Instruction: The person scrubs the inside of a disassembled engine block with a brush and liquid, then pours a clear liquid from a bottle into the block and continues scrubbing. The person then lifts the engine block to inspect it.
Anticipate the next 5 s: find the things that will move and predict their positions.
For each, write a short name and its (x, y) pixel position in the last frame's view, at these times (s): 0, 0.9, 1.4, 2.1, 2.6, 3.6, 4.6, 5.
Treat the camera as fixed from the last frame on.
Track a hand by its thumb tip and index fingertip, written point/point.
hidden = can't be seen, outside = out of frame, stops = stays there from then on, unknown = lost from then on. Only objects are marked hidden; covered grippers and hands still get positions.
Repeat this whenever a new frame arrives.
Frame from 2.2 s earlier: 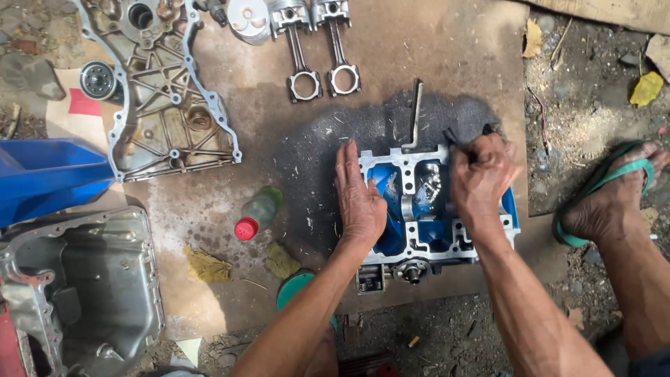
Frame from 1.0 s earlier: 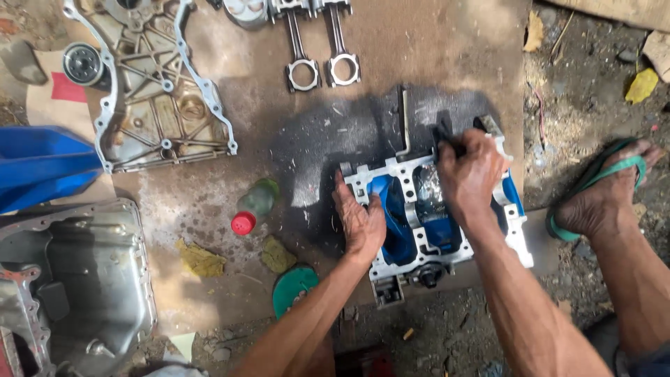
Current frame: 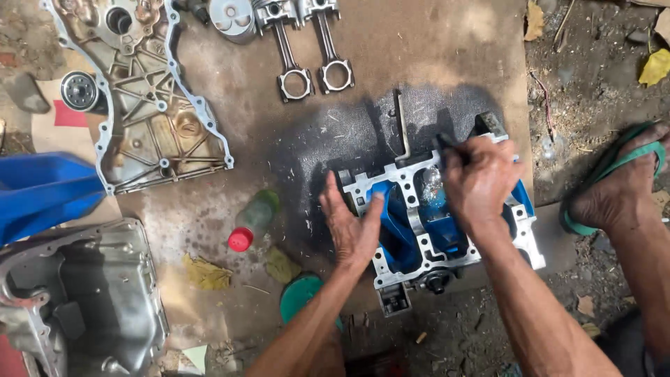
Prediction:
silver and blue engine block: (440, 218) (437, 218) (436, 219) (436, 225) (436, 228) (437, 234) (437, 214) (425, 215)
small dark scrubber: (446, 145) (455, 144) (439, 162) (469, 151) (443, 154) (435, 171) (393, 184) (389, 181)
left hand: (381, 192)/(333, 167) (403, 186)/(381, 168) (402, 188)/(380, 170) (401, 192)/(378, 174) (401, 193)/(380, 177) (399, 193)/(375, 179) (384, 235)/(343, 161) (370, 231)/(347, 176)
right hand: (447, 154)/(452, 155) (445, 156)/(451, 160) (431, 157)/(440, 160) (493, 149)/(488, 161) (447, 164)/(456, 169) (446, 174)/(452, 177) (403, 183)/(403, 180) (404, 188)/(407, 189)

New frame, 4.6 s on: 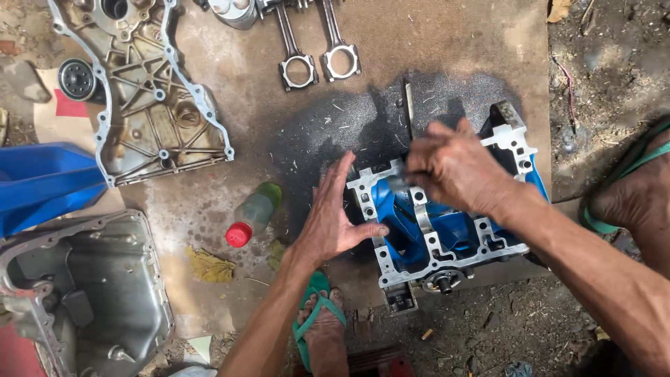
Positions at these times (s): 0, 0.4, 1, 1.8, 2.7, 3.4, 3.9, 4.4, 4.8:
silver and blue engine block: (448, 213) (424, 216) (421, 217) (419, 215) (399, 220) (403, 220) (412, 218) (447, 227) (431, 232)
small dark scrubber: (402, 180) (398, 177) (406, 172) (361, 179) (341, 196) (337, 210) (463, 153) (410, 177) (499, 141)
left hand: (391, 233)/(351, 155) (377, 228)/(355, 171) (376, 229)/(354, 169) (375, 228)/(354, 168) (370, 233)/(343, 158) (368, 232)/(344, 158) (370, 230)/(347, 156) (378, 236)/(352, 157) (370, 234)/(340, 161)
right hand: (412, 179)/(413, 176) (414, 185)/(416, 186) (418, 179)/(423, 183) (375, 179)/(380, 179) (356, 195)/(363, 198) (351, 195)/(357, 199) (459, 163)/(467, 178) (420, 183)/(420, 184) (498, 162)/(513, 163)

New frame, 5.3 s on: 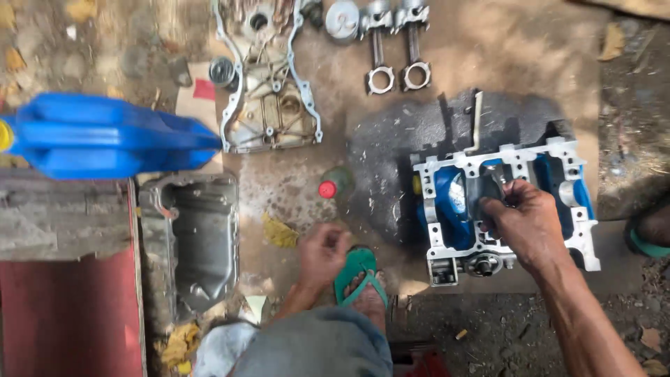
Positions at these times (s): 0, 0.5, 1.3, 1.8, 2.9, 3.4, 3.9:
silver and blue engine block: (502, 209) (502, 209) (502, 209) (502, 209) (475, 216) (503, 220) (494, 221)
small dark scrubber: (490, 195) (555, 212) (508, 199) (493, 204) hidden hidden hidden
clear plastic bottle with red cap: (336, 182) (281, 171) (449, 224) (432, 214) (526, 178) (490, 164) (483, 167)
left hand: (346, 234)/(341, 230) (300, 201)/(287, 163) (470, 263)/(460, 226) (445, 255)/(441, 213) (523, 228)/(576, 157) (465, 195)/(502, 166) (456, 201)/(500, 128)
right hand: (487, 202)/(496, 199) (548, 227)/(555, 212) (499, 199)/(501, 200) (497, 209)/(492, 199) (539, 235)/(516, 239) (536, 256)/(539, 250) (329, 250)/(330, 244)

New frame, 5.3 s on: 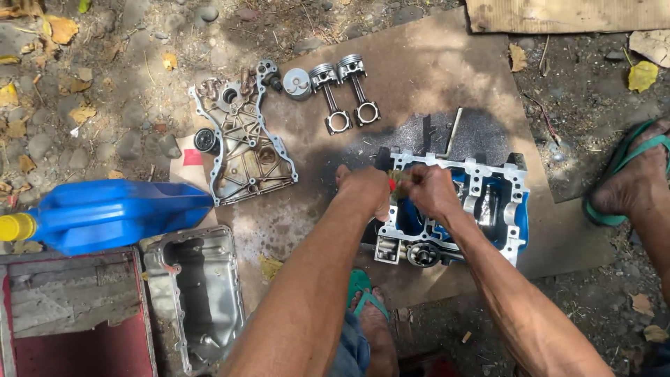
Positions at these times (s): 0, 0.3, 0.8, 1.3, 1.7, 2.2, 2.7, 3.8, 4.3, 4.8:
small dark scrubber: (399, 181) (406, 164) (404, 159) (435, 185) (431, 202) (419, 171) (483, 179) (468, 213) (474, 217) (474, 250)
clear plastic bottle with red cap: (364, 193) (370, 190) (370, 184) (371, 207) (369, 207) (355, 198) (416, 204) (408, 213) (407, 209) (419, 222)
left hand: (376, 216)/(373, 199) (385, 214)/(377, 197) (383, 189)/(383, 188) (399, 199)/(399, 196) (400, 210)/(399, 197) (378, 195)/(376, 190) (449, 197)/(449, 191) (445, 229)/(447, 213) (445, 230)/(446, 211) (450, 243)/(453, 234)
right hand: (400, 182)/(399, 181) (407, 170)/(403, 169) (409, 171)/(403, 171) (438, 188)/(435, 187) (437, 200)/(435, 204) (418, 179)/(419, 180) (485, 184)/(480, 179) (472, 219)/(473, 220) (479, 225)/(470, 224) (474, 260)/(472, 257)

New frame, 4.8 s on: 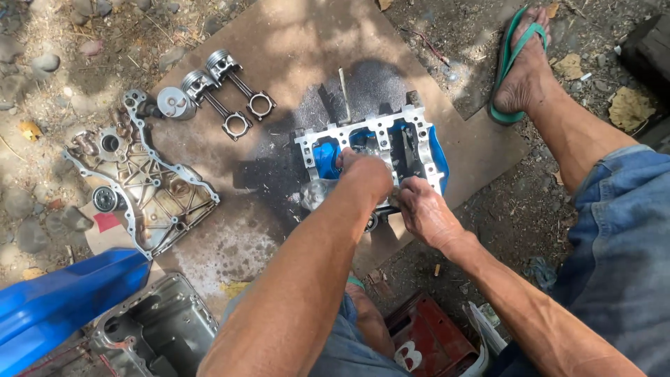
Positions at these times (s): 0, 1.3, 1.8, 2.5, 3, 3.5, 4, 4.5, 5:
small dark scrubber: (397, 194) (440, 140) (441, 207) (387, 205) (370, 200) (328, 217) (332, 209) (329, 178) (318, 139)
clear plastic bottle with red cap: (335, 191) (378, 164) (371, 179) (314, 204) (253, 225) (259, 227) (253, 209) (254, 202) (263, 188)
left hand: (368, 198)/(370, 188) (409, 155)/(410, 153) (408, 177)/(402, 181) (354, 204)/(354, 199) (293, 218)/(292, 210) (288, 218)/(291, 213) (280, 196)/(286, 194) (281, 182)/(285, 184) (293, 168)/(295, 168)
right hand: (399, 203)/(398, 201) (440, 143)/(440, 142) (446, 212)/(441, 209) (388, 211)/(385, 206) (367, 208)/(361, 202) (334, 224)/(328, 215) (333, 211)/(331, 210) (335, 176)/(328, 178) (319, 152)/(318, 149)

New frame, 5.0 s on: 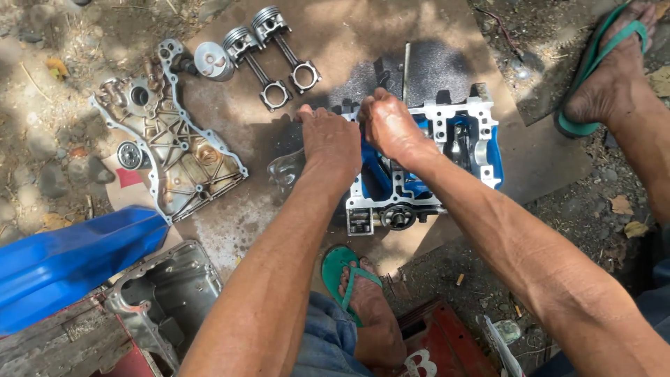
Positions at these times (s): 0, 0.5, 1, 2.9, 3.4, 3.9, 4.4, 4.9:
small dark scrubber: (362, 113) (478, 97) (486, 104) (486, 164) (479, 209) (433, 200) (388, 185) (419, 203)
clear plastic bottle with red cap: (301, 159) (374, 135) (415, 131) (420, 148) (398, 179) (349, 190) (321, 197) (309, 210)
left hand: (337, 142)/(337, 142) (410, 125)/(413, 123) (451, 130)/(452, 124) (451, 158)/(452, 151) (439, 196)/(437, 185) (392, 199)/(389, 193) (332, 223)/(338, 187) (338, 237)/(328, 212)
right hand: (362, 127)/(361, 123) (481, 105)/(477, 98) (488, 116)/(483, 111) (521, 148)/(507, 145) (477, 219)/(482, 216) (437, 198)/(430, 198) (390, 194)/(386, 191) (416, 208)/(414, 201)

